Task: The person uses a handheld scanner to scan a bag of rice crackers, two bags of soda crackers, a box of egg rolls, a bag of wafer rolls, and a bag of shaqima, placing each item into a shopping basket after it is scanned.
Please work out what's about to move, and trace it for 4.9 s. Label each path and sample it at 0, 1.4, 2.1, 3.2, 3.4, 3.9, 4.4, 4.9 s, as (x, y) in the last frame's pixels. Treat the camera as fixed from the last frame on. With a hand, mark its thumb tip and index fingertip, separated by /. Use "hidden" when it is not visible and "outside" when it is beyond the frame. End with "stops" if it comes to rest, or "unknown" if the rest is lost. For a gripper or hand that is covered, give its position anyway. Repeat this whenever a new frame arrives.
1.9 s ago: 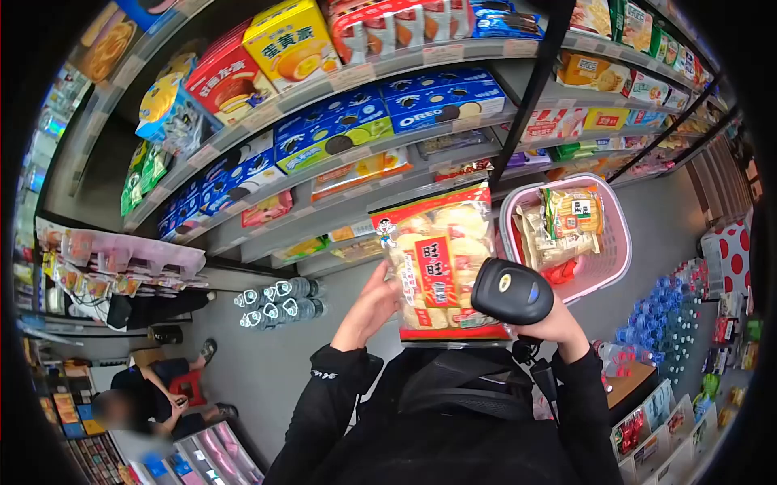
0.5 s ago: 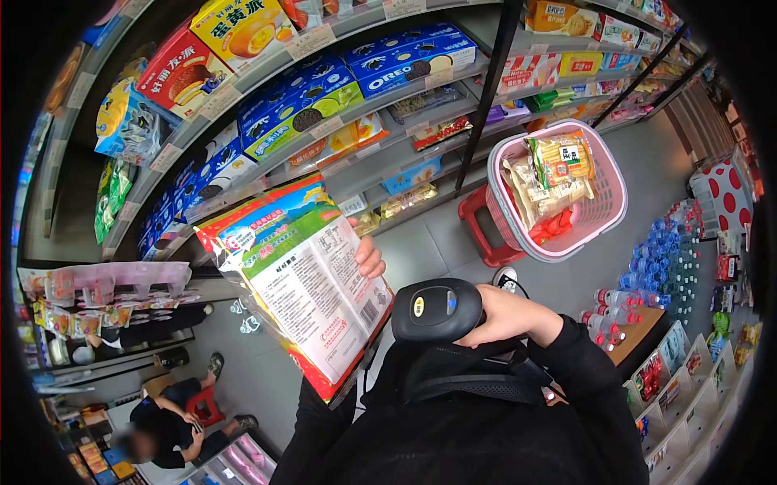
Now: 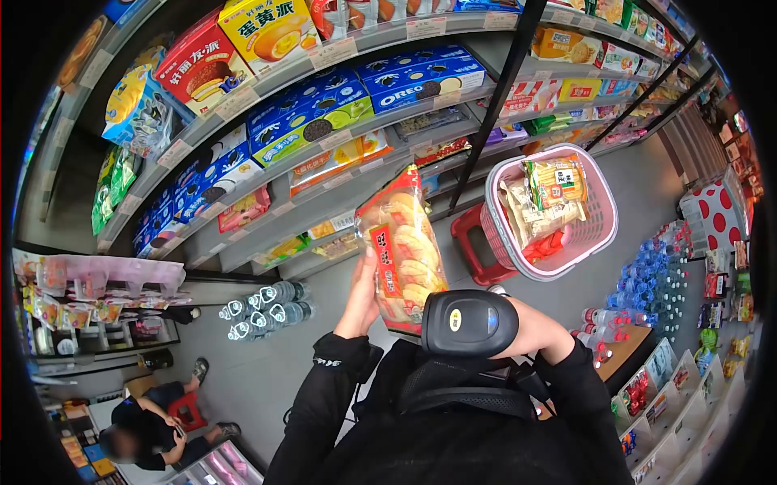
black handheld barcode scanner: (469, 324) (478, 235) (460, 221) (483, 226) (497, 228) (584, 224) (639, 248) (638, 268)
red bag of round rice crackers: (403, 255) (443, 195) (439, 158) (443, 153) stops
left hand: (367, 249)/(390, 245) (412, 211)/(412, 207) (401, 150)/(407, 152) (402, 157)/(398, 154) (421, 163)/(411, 156) (457, 225)/(460, 216) (558, 165)/(559, 155) (561, 189)/(558, 159)
right hand: (481, 358)/(461, 310) (497, 253)/(490, 249) (470, 237)/(462, 232) (492, 240)/(483, 229) (506, 246)/(498, 232) (576, 246)/(577, 224) (633, 266)/(634, 246) (637, 286)/(634, 271)

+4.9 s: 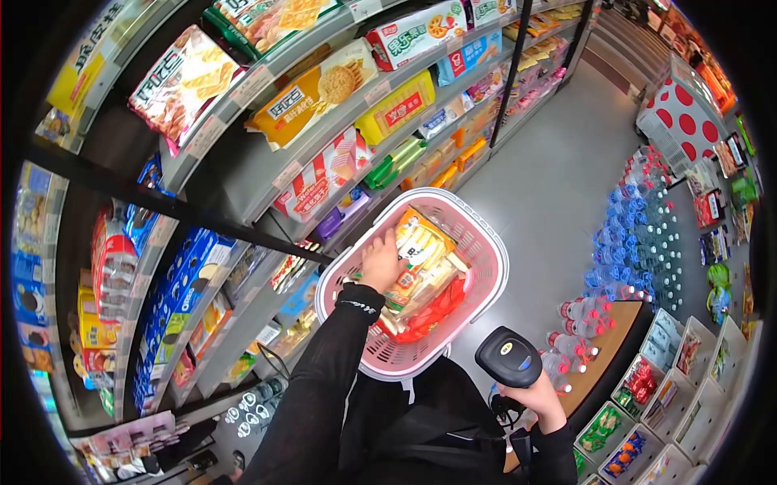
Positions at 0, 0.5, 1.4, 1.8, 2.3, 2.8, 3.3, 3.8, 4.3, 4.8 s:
black handheld barcode scanner: (509, 358) (492, 346) (342, 422) (268, 448) (252, 458) (248, 470) (237, 435) (248, 418) (313, 396) (331, 395)
orange and green bag of rice cracker sticks: (415, 252) (404, 293) (262, 383) (224, 409) (220, 412) (258, 411) (253, 413) (259, 400) (271, 326) (269, 304)
left hand: (404, 263)/(388, 230) (391, 304)/(381, 285) (229, 383)/(264, 366) (195, 402)/(208, 377) (194, 409)/(206, 389) (225, 408)/(247, 398) (226, 423)/(231, 403) (241, 413)/(248, 400) (254, 332)/(254, 327) (246, 312)/(245, 308)
right hand: (501, 390)/(503, 362) (487, 383)/(488, 348) (354, 451)/(337, 413) (282, 470)/(273, 449) (262, 479)/(254, 457) outside/(243, 460) (244, 456)/(246, 442) (254, 439)/(258, 426) (313, 422)/(313, 394) (332, 413)/(332, 382)

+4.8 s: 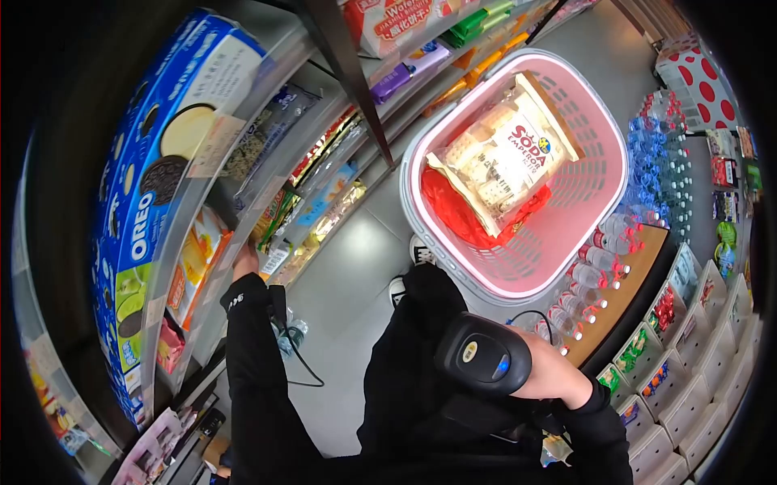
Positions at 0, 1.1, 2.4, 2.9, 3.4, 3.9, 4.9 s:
black handheld barcode scanner: (483, 355) (475, 461) (662, 261) (656, 233) (658, 225) (690, 228) (711, 299)
cream bag of Soda Emperor crackers: (504, 155) (504, 155) (504, 155) (514, 151) (522, 161) (558, 153) (640, 376)
left hand: (241, 234)/(238, 229) (353, 374)/(344, 346) (518, 179)/(502, 154) (522, 140)/(492, 101) (539, 162)/(498, 134) (577, 172)/(529, 124) (722, 250)/(735, 198)
right hand: (492, 385)/(481, 333) outside/(481, 452) (660, 301)/(656, 286) (659, 263)/(652, 243) (662, 255)/(658, 238) (690, 267)/(686, 239) (713, 336)/(701, 301)

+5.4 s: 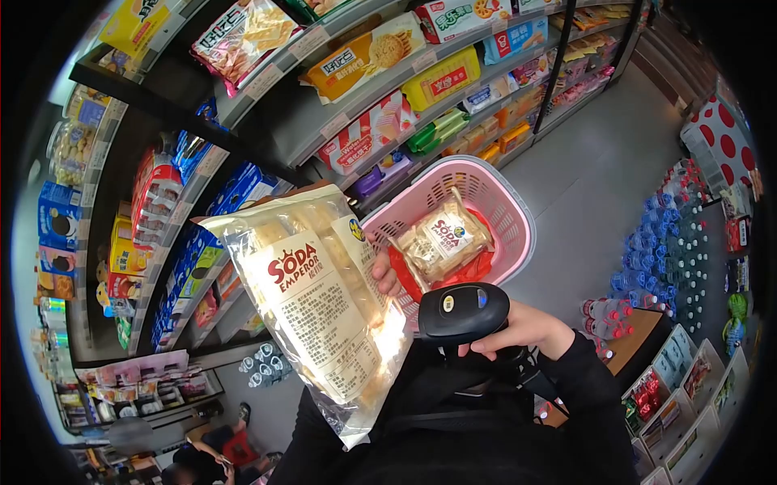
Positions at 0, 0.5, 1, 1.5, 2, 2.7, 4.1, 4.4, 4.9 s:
black handheld barcode scanner: (463, 312) (433, 316) (303, 383) (235, 417) (225, 427) (234, 429) (264, 334) (284, 321) (302, 317)
cream bag of Soda Emperor crackers: (270, 341) (242, 364) (222, 379) (189, 424) (196, 432) (237, 391) (258, 322) (267, 295) (287, 285)
right hand: (474, 350)/(455, 328) (445, 351)/(428, 333) (311, 413)/(304, 394) (244, 438)/(245, 430) (234, 447)/(234, 436) (243, 450)/(239, 431) (268, 352)/(272, 347) (284, 340)/(288, 326) (303, 336)/(306, 324)

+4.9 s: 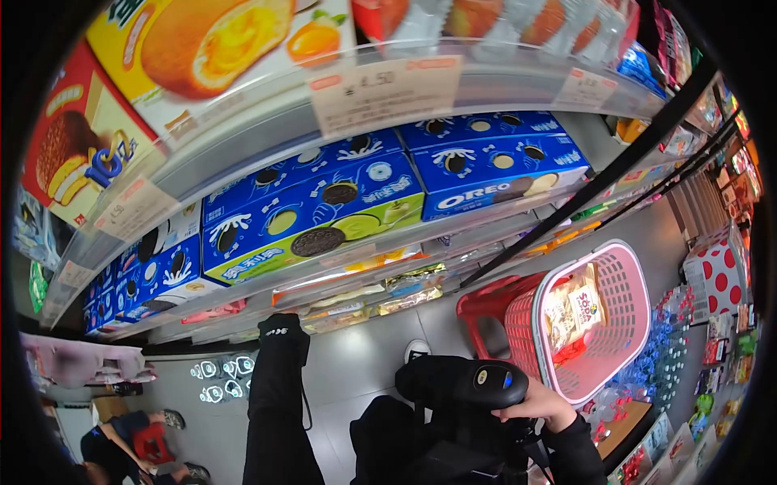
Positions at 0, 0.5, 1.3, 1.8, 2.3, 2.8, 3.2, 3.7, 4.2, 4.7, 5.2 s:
black handheld barcode scanner: (489, 384) (495, 452) outside (611, 447) (645, 375) (642, 382) (643, 380) (640, 380) (634, 382) (647, 374) (677, 354)
cream bag of Soda Emperor crackers: (574, 308) (574, 308) (574, 308) (574, 308) (574, 308) (574, 308) (573, 308) (585, 310) (578, 313) (593, 310) hidden
left hand: (307, 283)/(303, 273) (333, 372)/(304, 345) outside (518, 459)/(517, 444) (599, 335)/(589, 315) (589, 319)/(582, 276) (589, 314)/(579, 270) (594, 320)/(595, 278) (591, 322)/(583, 289) (604, 316)/(585, 282) unknown
right hand: (500, 415)/(489, 395) outside/(489, 460) outside (611, 474)/(605, 460) (647, 393)/(642, 391) (645, 396)/(641, 392) (646, 394)/(641, 388) (645, 395)/(638, 388) (639, 398)/(632, 392) (650, 391)/(644, 377) (677, 377)/(672, 358)

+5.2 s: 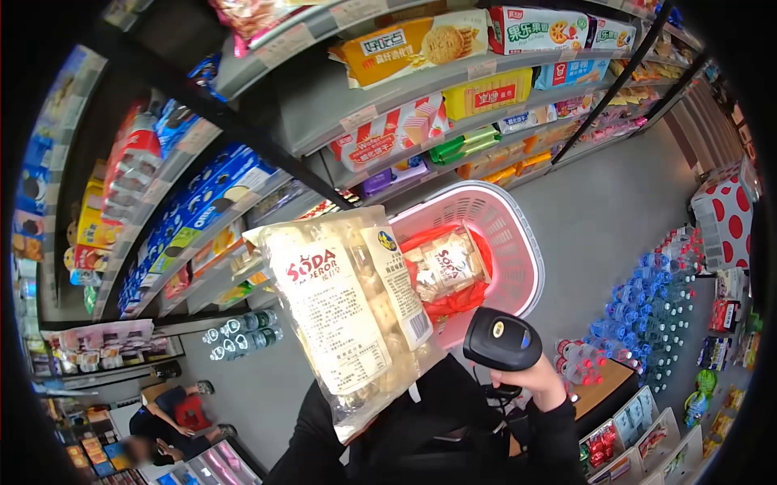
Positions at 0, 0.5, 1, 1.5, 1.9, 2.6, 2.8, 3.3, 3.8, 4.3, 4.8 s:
black handheld barcode scanner: (501, 339) (431, 377) (386, 405) (241, 435) (204, 422) (190, 337) (188, 328) (186, 349) (205, 334) (240, 330) (269, 333)
cream bag of Soda Emperor crackers: hidden hidden hidden (249, 380) (229, 385) (231, 344) (229, 342) (217, 353) (210, 325) (230, 291) (221, 271)
right hand: (493, 373)/(490, 342) (438, 417)/(428, 386) (389, 443)/(380, 405) (254, 462)/(237, 426) (213, 444)/(209, 422) (194, 356)/(196, 348) (191, 346)/(195, 340) (189, 363)/(193, 360) (206, 349)/(212, 344) (237, 344)/(241, 341) (261, 351)/(270, 335)

